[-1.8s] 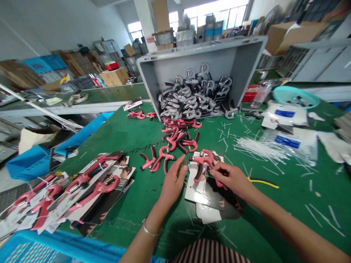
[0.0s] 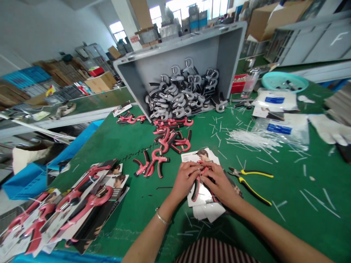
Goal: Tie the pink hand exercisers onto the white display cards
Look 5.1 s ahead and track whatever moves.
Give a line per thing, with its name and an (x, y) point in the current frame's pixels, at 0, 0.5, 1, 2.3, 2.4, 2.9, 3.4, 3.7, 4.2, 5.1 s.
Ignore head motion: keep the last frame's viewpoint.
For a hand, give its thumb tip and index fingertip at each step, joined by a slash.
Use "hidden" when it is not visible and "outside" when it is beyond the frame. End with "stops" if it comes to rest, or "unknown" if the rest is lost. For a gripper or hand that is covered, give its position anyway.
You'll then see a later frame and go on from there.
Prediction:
pink hand exerciser: (202, 176) (201, 177) (201, 177) (194, 181) (195, 180) (194, 180) (196, 181) (196, 181) (195, 181) (194, 172)
white printed display card: (205, 186) (205, 187) (205, 188) (198, 185) (199, 184) (196, 185) (197, 183) (198, 183) (197, 183) (195, 173)
left hand: (200, 171)/(205, 167) (200, 172)/(205, 169) (201, 174)/(202, 175) (192, 201)/(188, 197) (191, 201)/(189, 200) (191, 199)/(195, 195) (195, 196)/(199, 194) (195, 196)/(200, 194) (194, 196)/(198, 196) (199, 198)/(192, 183)
right hand: (202, 177)/(201, 179) (201, 177)/(200, 179) (202, 176)/(200, 178) (199, 198)/(199, 198) (196, 204)/(197, 201) (197, 195)/(196, 196) (201, 194)/(205, 197) (200, 193)/(203, 196) (198, 194)/(202, 198) (196, 185)/(196, 186)

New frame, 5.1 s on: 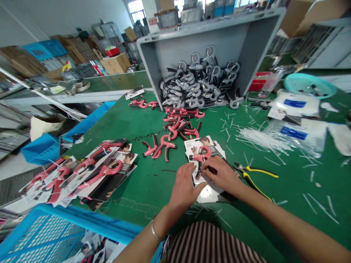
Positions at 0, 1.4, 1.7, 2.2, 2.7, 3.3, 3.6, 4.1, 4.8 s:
pink hand exerciser: (202, 159) (199, 160) (206, 165) (205, 165) (207, 169) (177, 143) (177, 144) (178, 150) hidden
white printed display card: (205, 159) (198, 163) (204, 168) (203, 168) (206, 172) (175, 144) (175, 144) (176, 150) hidden
yellow and black cutting pliers: (253, 175) hidden (225, 179) (224, 174) (224, 176) (201, 182) (200, 181) (204, 195) (259, 162)
white printed display card: hidden (229, 189) (229, 189) (229, 189) (229, 189) (229, 189) (229, 189) (229, 189) (220, 176)
left hand: (204, 183)/(199, 168) (192, 165)/(187, 159) (198, 170)/(192, 159) (196, 170)/(192, 159) (201, 171)/(199, 168) (180, 155)/(174, 150) (181, 156)/(174, 151) (174, 159)/(169, 155) (200, 171)/(190, 159)

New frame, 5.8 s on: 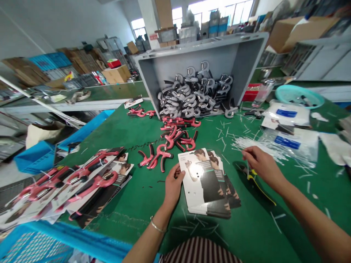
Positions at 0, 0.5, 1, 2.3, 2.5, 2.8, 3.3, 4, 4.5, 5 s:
white printed display card: (201, 179) (192, 187) (192, 186) (193, 177) (194, 176) (195, 176) (198, 179) (202, 181) (202, 181) (199, 184)
white zip tie: (247, 164) (202, 169) (197, 174) (209, 173) (211, 178) (207, 182) (207, 173) (207, 173) (205, 173) (203, 174)
left hand: (185, 171)/(182, 163) (183, 180)/(178, 168) (182, 178)/(178, 166) (180, 170)/(181, 166) (181, 170)/(182, 167) (182, 170)/(183, 166) (193, 182)/(194, 177) (194, 187)/(200, 185) (195, 187)/(201, 186) (193, 187)/(198, 187)
right hand: (243, 153)/(244, 154) (208, 165)/(208, 164) (201, 175)/(196, 172) (210, 176)/(209, 172) (210, 180)/(209, 175) (207, 184)/(205, 180) (206, 173)/(204, 173) (209, 172)/(207, 172) (208, 173)/(206, 175) (207, 175)/(205, 175)

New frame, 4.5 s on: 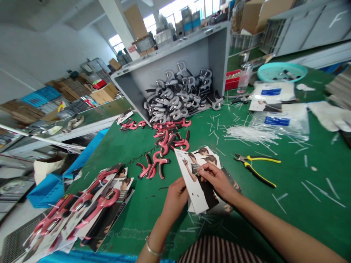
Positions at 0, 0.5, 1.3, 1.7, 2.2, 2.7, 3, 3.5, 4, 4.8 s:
white printed display card: (196, 180) (194, 184) (190, 182) (189, 183) (197, 191) (195, 193) (189, 194) (188, 204) (189, 198) (194, 200)
white zip tie: (199, 171) (197, 173) (192, 178) hidden hidden hidden hidden hidden hidden hidden
white zip tie: hidden hidden hidden hidden (233, 145) (229, 142) (219, 156) (192, 165) (194, 170) (192, 171)
left hand: (192, 187)/(197, 185) (190, 188)/(194, 186) (187, 185)/(185, 173) (186, 187)/(184, 175) (187, 185)/(188, 179) (182, 186)/(183, 179) (176, 181)/(179, 178) (177, 181)/(182, 179) (178, 178)/(183, 176) (184, 200)/(189, 200)
right hand: (201, 171)/(200, 173) (200, 173)/(198, 173) (194, 181)/(190, 177) (196, 177)/(195, 180) (233, 147)/(230, 147) (221, 133)/(223, 137) (214, 144)/(216, 149) (198, 163)/(195, 160) (199, 172)/(193, 168) (194, 172)/(195, 174)

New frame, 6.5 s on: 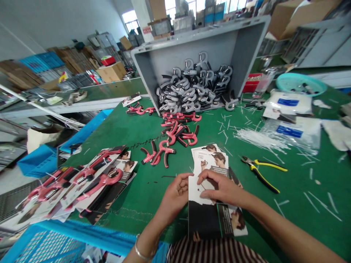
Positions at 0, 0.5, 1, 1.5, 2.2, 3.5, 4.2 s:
white printed display card: (216, 207) (218, 180) (220, 161) (210, 189) (209, 191) (214, 189) (213, 187)
pink hand exerciser: (164, 150) (164, 150) (164, 150) (164, 150) (191, 145) (207, 172) (208, 174)

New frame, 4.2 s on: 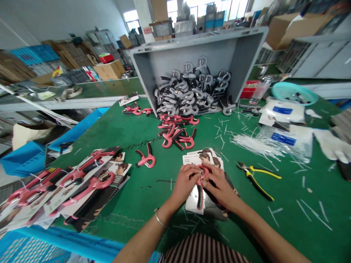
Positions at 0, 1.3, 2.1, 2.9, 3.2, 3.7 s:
white printed display card: (206, 196) (201, 184) (201, 190) stops
left hand: (201, 174)/(204, 173) (212, 204)/(212, 204) (186, 204)/(191, 201) (195, 203)/(197, 197) stops
right hand: (203, 181)/(202, 182) (203, 175)/(199, 167) (202, 205)/(199, 207) (205, 201)/(207, 205) stops

